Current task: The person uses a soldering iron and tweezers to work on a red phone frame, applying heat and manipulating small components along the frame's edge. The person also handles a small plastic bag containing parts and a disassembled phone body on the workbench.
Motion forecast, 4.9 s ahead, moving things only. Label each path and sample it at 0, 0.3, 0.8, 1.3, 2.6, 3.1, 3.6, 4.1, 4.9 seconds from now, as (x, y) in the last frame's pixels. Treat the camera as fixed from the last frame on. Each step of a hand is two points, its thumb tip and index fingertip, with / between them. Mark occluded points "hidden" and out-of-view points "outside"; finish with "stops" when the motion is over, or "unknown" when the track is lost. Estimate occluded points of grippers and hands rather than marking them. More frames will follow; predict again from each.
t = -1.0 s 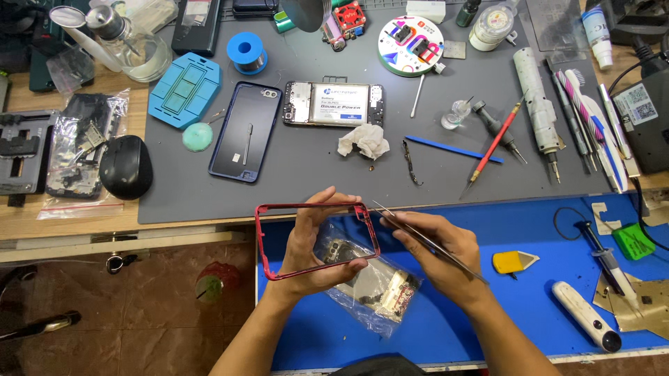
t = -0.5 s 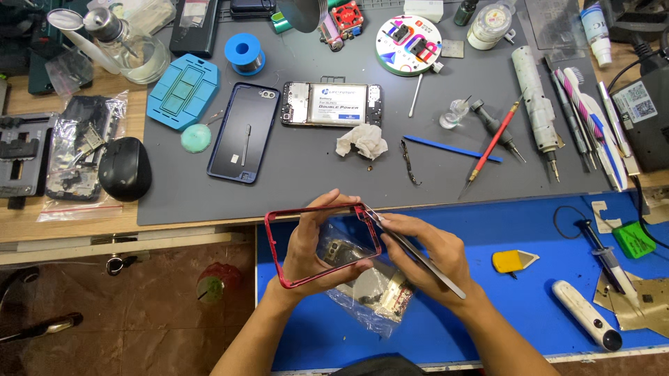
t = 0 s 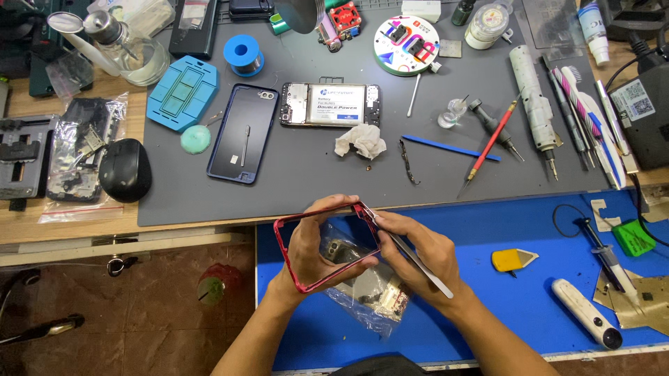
red phone frame: (328, 244) (329, 245) (332, 247) (322, 232) (299, 220) (296, 217) (298, 218) (299, 217) (309, 236)
metal tweezers: (410, 254) (412, 253) (414, 252) (417, 251) (424, 235) (423, 231) (426, 234) (424, 230) (422, 239)
left hand: (379, 261)/(344, 199) (381, 263)/(345, 202) (382, 259)/(346, 204) (371, 261)/(333, 184) (344, 261)/(323, 178) (335, 258)/(322, 177) (336, 262)/(322, 177) (336, 262)/(322, 176) (361, 273)/(330, 193)
right hand: (379, 232)/(376, 222) (381, 232)/(383, 223) (385, 231)/(385, 220) (382, 233)/(380, 224) (383, 219)/(379, 211) (388, 219)/(383, 212) (389, 228)/(390, 216) (390, 220)/(386, 214) (382, 233)/(383, 222)

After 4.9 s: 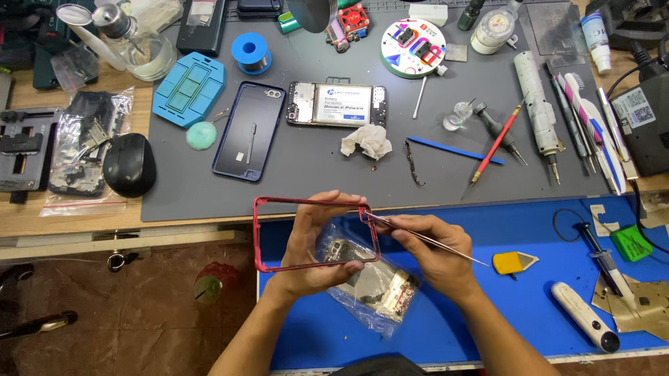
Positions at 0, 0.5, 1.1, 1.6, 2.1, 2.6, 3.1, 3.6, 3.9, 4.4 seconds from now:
red phone frame: (316, 234) (324, 246) (328, 245) (321, 227) (323, 230) (320, 223) (309, 212) (306, 209) stops
metal tweezers: (426, 239) (434, 243) (436, 240) (439, 228) (434, 238) (433, 241) (431, 237) (429, 239) stops
left hand: (368, 272)/(337, 191) (375, 266)/(343, 204) (378, 267)/(348, 203) (370, 267)/(340, 188) (373, 269)/(339, 187) (364, 269)/(336, 178) (340, 255)/(331, 177) (329, 246)/(331, 176) (325, 243)/(333, 178) (318, 237)/(334, 178)
right hand: (387, 233)/(388, 222) (399, 231)/(399, 220) (400, 225)/(401, 215) (405, 216)/(400, 205) (395, 229)/(397, 217) (397, 232)/(395, 223) (392, 232)/(391, 223) (387, 235)/(387, 227) (390, 235)/(391, 228) (384, 237)/(385, 230)

